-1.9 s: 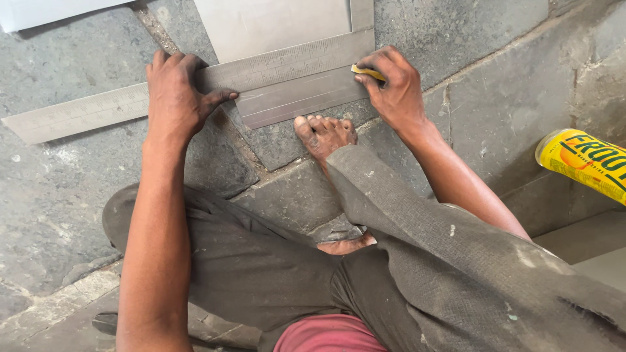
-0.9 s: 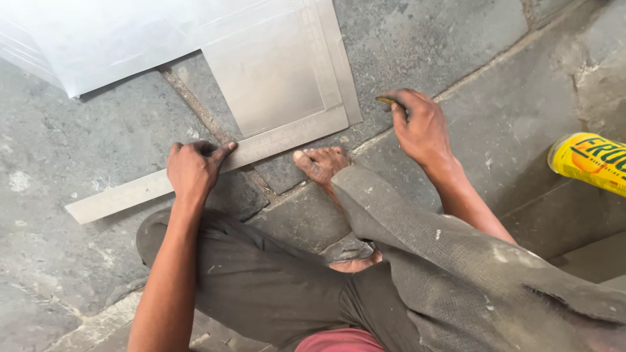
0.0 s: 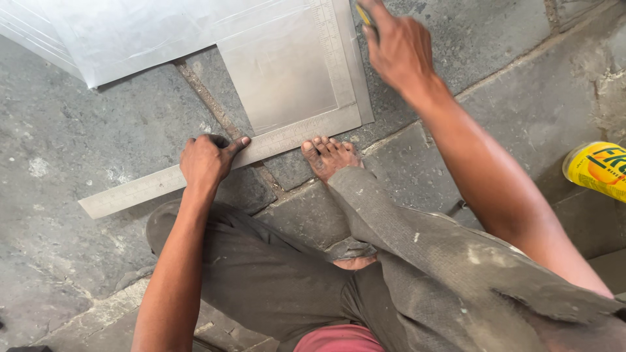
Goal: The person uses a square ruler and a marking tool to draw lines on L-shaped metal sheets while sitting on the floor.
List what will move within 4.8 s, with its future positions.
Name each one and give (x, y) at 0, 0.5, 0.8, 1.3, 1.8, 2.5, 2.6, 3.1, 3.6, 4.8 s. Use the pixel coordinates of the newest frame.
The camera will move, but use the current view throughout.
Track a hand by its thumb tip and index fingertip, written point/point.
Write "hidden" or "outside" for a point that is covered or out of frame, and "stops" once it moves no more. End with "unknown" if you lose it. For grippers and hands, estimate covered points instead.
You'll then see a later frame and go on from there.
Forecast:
steel L-shaped square ruler: (269, 145) (270, 142) (271, 143) (272, 145) (257, 109) (261, 109) (259, 110) (257, 109) (256, 103) (225, 165)
small yellow marking tool: (364, 16) (369, 13) (372, 12) (390, 56) (407, 98) (336, 107) (318, 116) (306, 116) hidden (327, 46)
left hand: (249, 143)/(225, 151) (252, 139)/(226, 153) (253, 141)/(226, 150) (254, 142)/(230, 149) (248, 131)/(221, 108) (248, 131)/(223, 113) (246, 131)/(222, 112) (246, 128)/(222, 107) (243, 123)/(223, 98) (208, 160)/(181, 166)
right hand: (370, 25)/(370, 6) (377, 114)/(364, 92) (378, 24)/(371, 3) (384, 149)/(370, 129) (417, 106)/(413, 95) (333, 112)/(331, 102) (315, 120)/(312, 110) (306, 119)/(300, 112) (324, 132)/(321, 129) (333, 58)/(327, 30)

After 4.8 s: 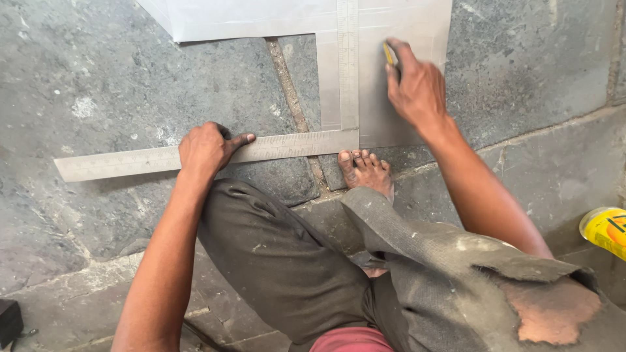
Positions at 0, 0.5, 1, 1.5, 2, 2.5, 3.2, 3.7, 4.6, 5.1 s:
steel L-shaped square ruler: (266, 148) (263, 149) (264, 146) (260, 144) (259, 146) (258, 147) (261, 144) (262, 140) (219, 79) (200, 63)
small yellow marking tool: (389, 54) (392, 69) (395, 85) (398, 101) (392, 83) (367, 12) (366, 34) (411, 72) outside outside
L-shaped metal sheet: (370, 22) (370, 22) (370, 22) (370, 22) (370, 22) (370, 22) (370, 22) (370, 22) outside outside
left hand: (253, 139)/(224, 140) (252, 136)/(224, 144) (254, 136)/(224, 144) (247, 137)/(221, 144) (248, 138)/(221, 143) (248, 137)/(220, 143) (249, 137)/(220, 147) (242, 129)/(220, 131) (182, 115)/(179, 138) (167, 112)/(167, 136)
right hand: (392, 66)/(393, 40) (373, 138)/(360, 117) (375, 85)/(368, 71) (403, 114)/(397, 93) (402, 94)/(397, 74) (375, 21)/(368, 4) (373, 42)/(365, 23) (420, 88)/(419, 65) outside outside

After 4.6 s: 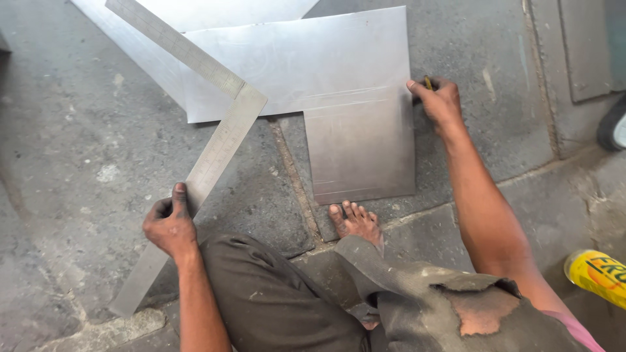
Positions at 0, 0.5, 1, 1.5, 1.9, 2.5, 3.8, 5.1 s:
steel L-shaped square ruler: (217, 154) (202, 142) (202, 145) (224, 152) (242, 190) (263, 190) (229, 149) (220, 133)
small yellow marking tool: (428, 84) (462, 77) (415, 130) (380, 169) (383, 150) (407, 171) (361, 186) (428, 133)
L-shaped metal sheet: (337, 90) (373, 46) (388, 63) (334, 110) (328, 111) (319, 105) (327, 111) (377, 35)
left hand: (182, 184)/(177, 203) (170, 182)/(167, 202) (170, 184)/(170, 204) (185, 187)/(175, 201) (241, 197)/(216, 188) (248, 201)/(228, 199) (200, 176)/(193, 189) (198, 167)/(192, 183)
right hand: (411, 83)/(415, 88) (449, 69)/(451, 93) (455, 98)/(446, 109) (368, 169)/(374, 174) (382, 155)/(381, 138) (401, 168)/(399, 157) (344, 165)/(356, 161) (409, 130)/(428, 108)

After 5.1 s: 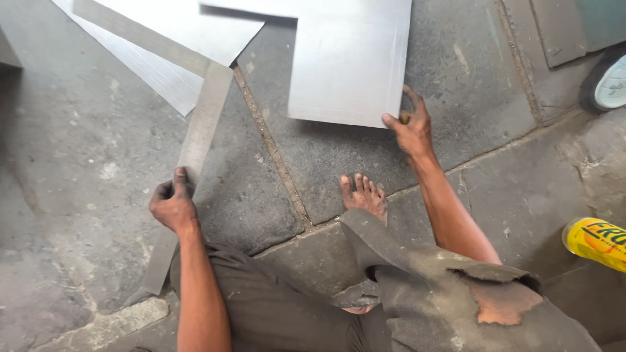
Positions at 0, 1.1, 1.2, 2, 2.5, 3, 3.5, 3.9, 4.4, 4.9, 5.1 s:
steel L-shaped square ruler: (200, 135) (310, 109) (310, 112) (305, 114) (304, 109) (303, 111) (293, 113) (280, 122) (284, 117) stops
small yellow marking tool: (404, 118) (427, 130) (430, 131) (384, 121) (385, 121) (385, 120) (377, 137) (370, 150) (333, 135) (319, 131) (317, 129)
L-shaped metal sheet: (342, 24) (315, 83) stops
left hand: (179, 169)/(176, 185) (296, 125)/(274, 104) (295, 128)/(273, 106) (292, 132)/(269, 108) (291, 127)/(267, 101) (291, 131)/(267, 104) (282, 133)/(259, 107) (266, 141)/(244, 116) (266, 135)/(244, 108) stops
right hand: (384, 117)/(403, 93) (430, 135)/(423, 122) (428, 136)/(427, 123) (377, 123)/(381, 116) (385, 180)/(386, 173) (377, 123)/(378, 116) (364, 159)/(363, 155) (365, 153)/(366, 142) (332, 141)/(330, 130) (315, 134)/(316, 126) (319, 130)/(320, 129)

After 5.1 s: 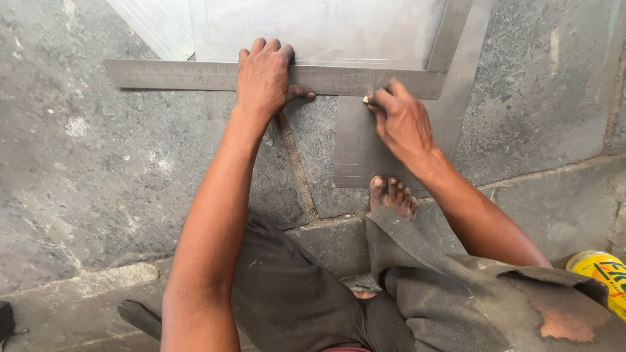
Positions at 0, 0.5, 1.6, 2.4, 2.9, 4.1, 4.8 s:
steel L-shaped square ruler: (331, 80) (334, 99) (341, 133) (329, 144) (320, 167) (321, 170) (315, 171)
small yellow marking tool: (370, 102) hidden (425, 155) (427, 166) (428, 174) hidden hidden
left hand: (311, 99)/(289, 61) (320, 116)/(302, 89) (328, 147)/(312, 122) (314, 149)/(296, 132) (304, 159)/(281, 159) (309, 160)/(284, 164) (306, 161)/(281, 164)
right hand: (373, 104)/(373, 103) (421, 159)/(421, 151) (417, 156)/(422, 150) (432, 204)/(437, 197) (432, 179)/(430, 168) (428, 186)/(418, 165) (416, 211)/(407, 194)

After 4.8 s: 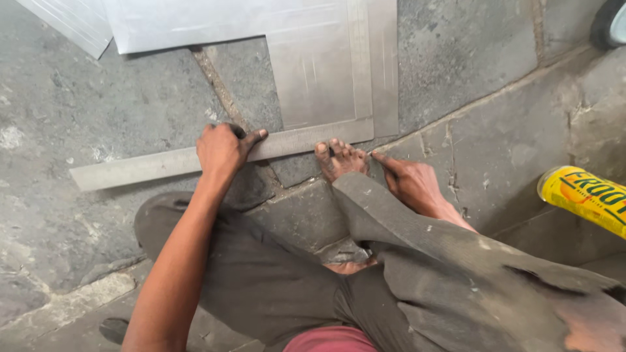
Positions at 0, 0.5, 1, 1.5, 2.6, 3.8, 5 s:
steel L-shaped square ruler: (278, 145) (268, 106) (279, 103) (276, 100) (236, 148) (235, 142) (236, 141)
small yellow marking tool: hidden (395, 125) (349, 118) (318, 111) (364, 93) hidden hidden
left hand: (265, 136)/(241, 143) (268, 125)/(241, 99) (266, 122)/(244, 97) (267, 118)/(245, 90) (225, 139)/(200, 145) (226, 130)/(199, 141) (224, 129)/(198, 136)
right hand: (387, 170)/(377, 154) (407, 134)/(401, 125) (346, 123)/(346, 113) (324, 114)/(325, 114) (371, 98)/(366, 89) (351, 100)/(340, 90) (340, 64)/(341, 50)

